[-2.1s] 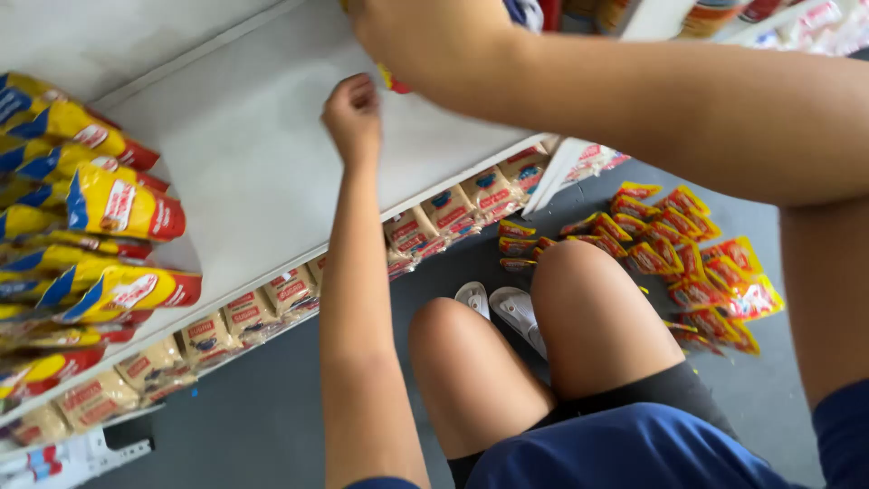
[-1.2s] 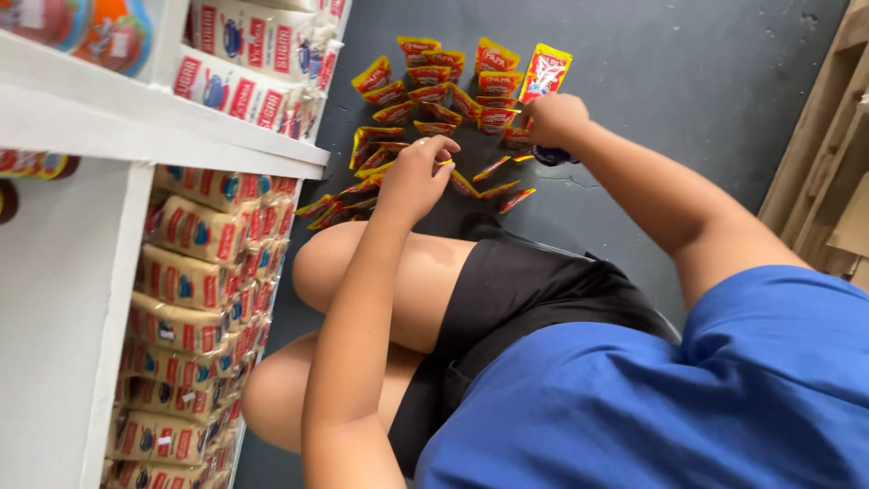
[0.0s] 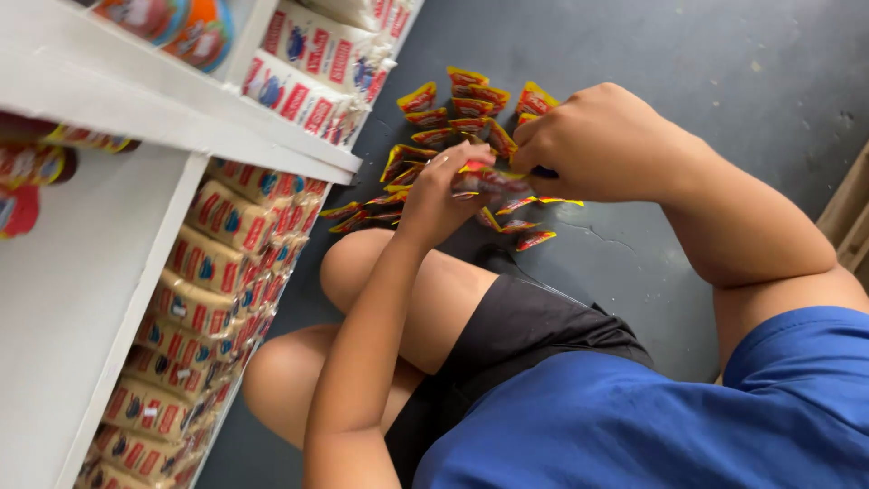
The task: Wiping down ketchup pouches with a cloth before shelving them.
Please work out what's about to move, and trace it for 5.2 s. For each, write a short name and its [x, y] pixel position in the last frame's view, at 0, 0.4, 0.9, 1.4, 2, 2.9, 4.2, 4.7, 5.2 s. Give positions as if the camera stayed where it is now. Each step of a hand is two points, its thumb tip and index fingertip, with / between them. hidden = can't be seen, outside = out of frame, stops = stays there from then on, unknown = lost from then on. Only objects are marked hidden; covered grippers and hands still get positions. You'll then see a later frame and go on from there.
navy cloth with white leaf print: [543, 171] [332, 311] [249, 438] [215, 405] [169, 390] [244, 430] [265, 429] [170, 384] [271, 383]
red and yellow Papa banana ketchup pouch: [492, 185] [285, 335] [294, 389] [294, 359] [239, 328] [199, 360] [216, 351] [232, 340] [206, 352]
left hand: [492, 202]/[489, 153] [323, 353]/[306, 315] [285, 416]/[272, 368] [253, 393]/[276, 341] [197, 357]/[218, 316] [160, 402]/[198, 334] [174, 392]/[219, 326] [192, 372]/[208, 319] [163, 398]/[180, 329]
right hand: [539, 173]/[542, 170] [314, 310]/[323, 255] [287, 461]/[217, 446] [269, 423]/[206, 425] [200, 400]/[150, 390] [302, 412]/[242, 446] [299, 427]/[256, 443] [207, 394]/[153, 388] [288, 398]/[253, 387]

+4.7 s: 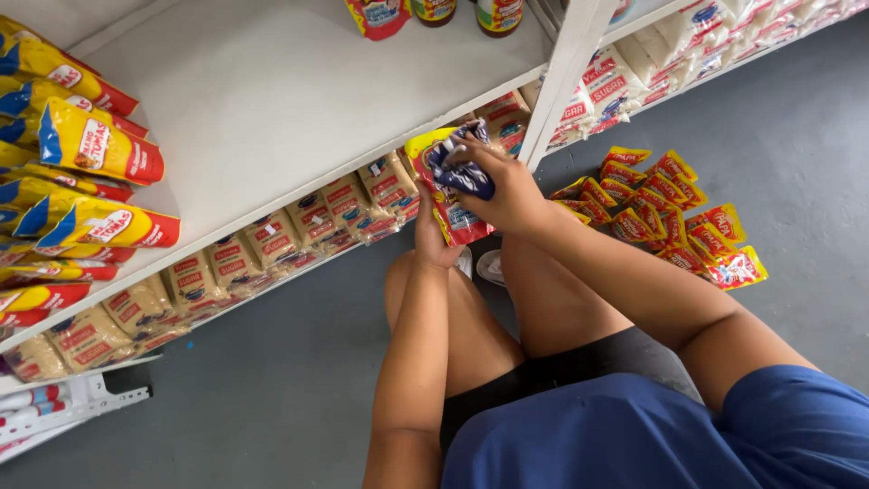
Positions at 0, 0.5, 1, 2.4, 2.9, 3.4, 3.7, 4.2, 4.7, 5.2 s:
navy cloth with white leaf print: [460, 166] [505, 223] [428, 197] [442, 134] [458, 210] [450, 215] [522, 198] [495, 161] [481, 194] [431, 169]
red and yellow Papa banana ketchup pouch: [449, 190] [441, 180] [439, 168] [457, 182] [443, 169] [434, 174] [446, 178] [439, 184] [448, 192] [450, 196]
left hand: [418, 184]/[453, 164] [404, 179]/[447, 151] [420, 193]/[446, 174] [418, 182]/[449, 162] [407, 177]/[452, 161] [399, 178]/[444, 159] [405, 178]/[445, 159] [408, 183]/[428, 164] [425, 183]/[449, 166] [419, 182]/[449, 167]
right hand: [463, 193]/[455, 158] [501, 244]/[493, 215] [438, 239]/[415, 203] [445, 173]/[436, 134] [472, 255]/[449, 226] [462, 254]/[441, 225] [503, 219]/[502, 192] [481, 157]/[485, 138] [464, 203]/[467, 171] [433, 215]/[419, 183]

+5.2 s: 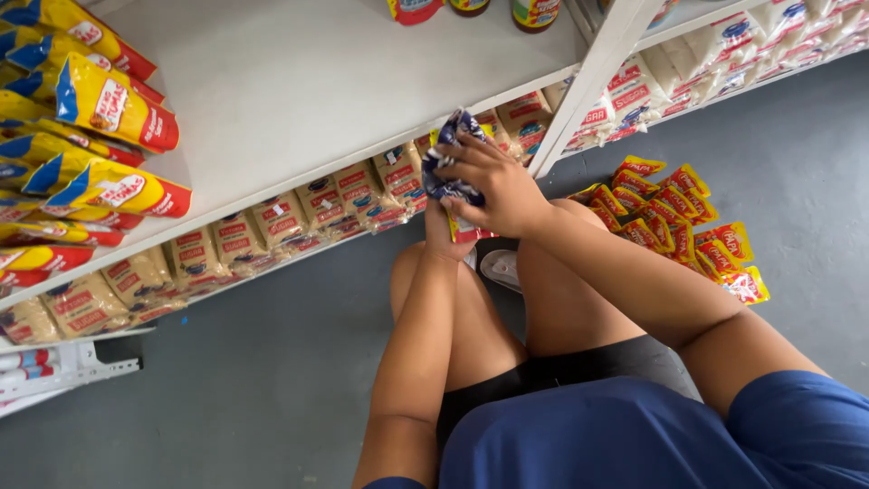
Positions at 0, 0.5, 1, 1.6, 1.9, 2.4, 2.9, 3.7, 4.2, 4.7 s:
navy cloth with white leaf print: [452, 160] [456, 156] [471, 175] [449, 199] [456, 195] [455, 195] [481, 256] [460, 208] [466, 250] [543, 229]
red and yellow Papa banana ketchup pouch: [464, 190] [463, 204] [471, 241] [435, 219] [434, 216] [430, 214] [422, 206] [462, 210] [442, 194] [441, 210]
left hand: [435, 174]/[465, 162] [425, 186]/[459, 165] [433, 220]/[467, 199] [415, 226]/[450, 193] [413, 222]/[443, 188] [390, 222]/[436, 172] [381, 214]/[424, 162] [419, 209]/[465, 179] [391, 204]/[457, 163] [403, 198]/[444, 165]
right hand: [451, 207]/[439, 174] [451, 205]/[439, 171] [461, 217]/[450, 178] [440, 245]/[424, 211] [446, 241]/[435, 198] [449, 240]/[440, 205] [473, 275]/[469, 250] [478, 255]/[453, 235] [480, 298]/[452, 272] [537, 238]/[538, 222]

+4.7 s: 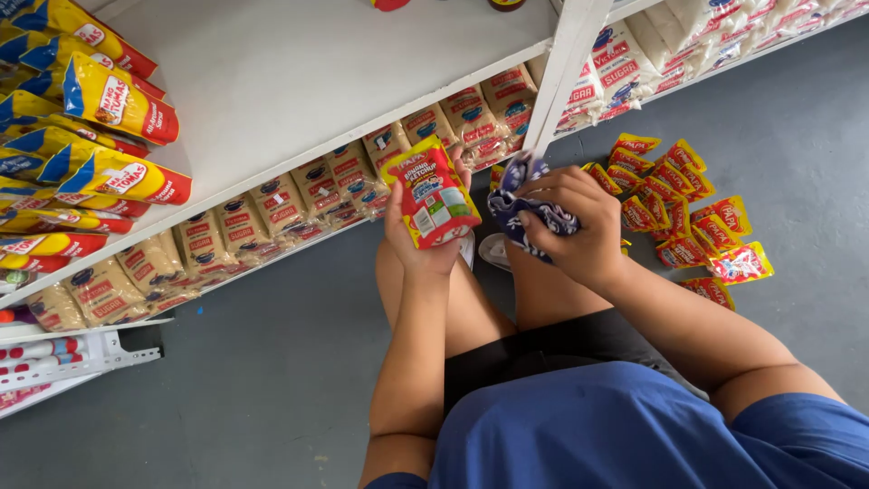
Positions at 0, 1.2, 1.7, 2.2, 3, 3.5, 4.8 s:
navy cloth with white leaf print: [530, 206] [486, 218] [536, 189] [503, 196] [445, 217] [441, 188] [451, 223]
red and yellow Papa banana ketchup pouch: [432, 193] [421, 189] [417, 186] [439, 166] [436, 181] [439, 206] [417, 179]
left hand: [394, 182]/[433, 148] [395, 186]/[417, 142] [389, 183]/[405, 136] [437, 184]/[398, 161] [391, 184]/[453, 150] [409, 198]/[441, 176] [375, 181]/[419, 136]
right hand: [524, 216]/[524, 199] [482, 260]/[451, 231] [533, 158]/[533, 151] [490, 218]/[487, 183] [457, 266]/[427, 237] [442, 231]/[425, 197] [459, 258]/[433, 237]

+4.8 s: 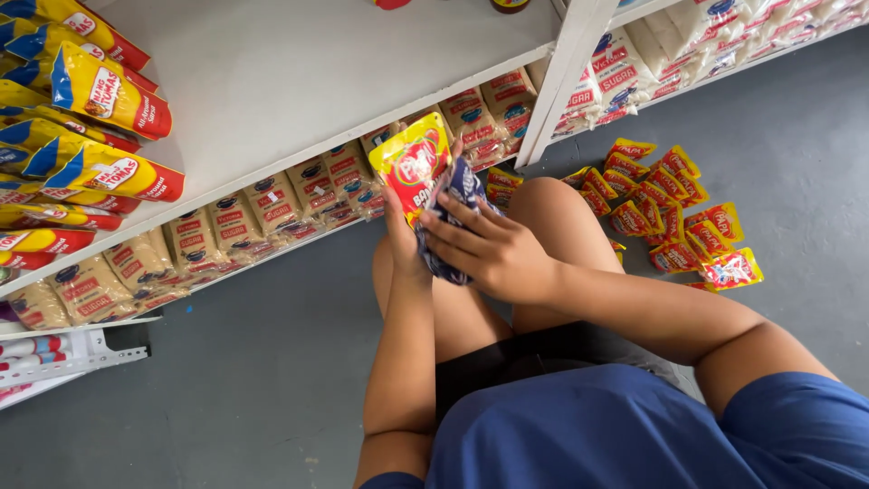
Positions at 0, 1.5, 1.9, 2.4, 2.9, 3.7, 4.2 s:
navy cloth with white leaf print: [452, 224] [458, 144] [442, 143] [471, 244] [456, 154] [460, 194] [523, 208]
red and yellow Papa banana ketchup pouch: [418, 179] [451, 213] [444, 215] [401, 188] [433, 209] [429, 186] [445, 205]
left hand: [375, 181]/[421, 136] [400, 194]/[433, 158] [396, 197]/[432, 162] [351, 185]/[400, 139] [385, 197]/[423, 160] [394, 196]/[435, 168] [394, 190]/[446, 168]
right hand: [459, 260]/[434, 238] [455, 187]/[432, 146] [440, 190]/[409, 149] [480, 286]/[447, 259] [455, 207]/[438, 170] [460, 242]/[433, 211] [479, 201]/[492, 144]

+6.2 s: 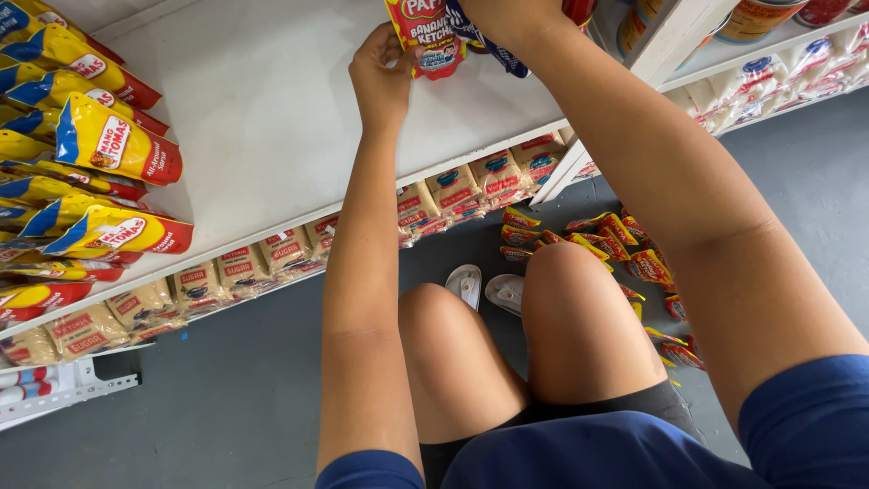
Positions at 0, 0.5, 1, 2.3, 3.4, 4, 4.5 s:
navy cloth with white leaf print: hidden hidden hidden [707, 332] [713, 288] [490, 314] [491, 315]
red and yellow Papa banana ketchup pouch: hidden hidden hidden [691, 277] [609, 270] [496, 279] [477, 280]
left hand: [421, 46]/[409, 25] [428, 52]/[413, 34] [428, 60]/[409, 39] [706, 294]/[711, 284] [589, 311]/[611, 277] [458, 286]/[485, 265] [447, 283]/[497, 264]

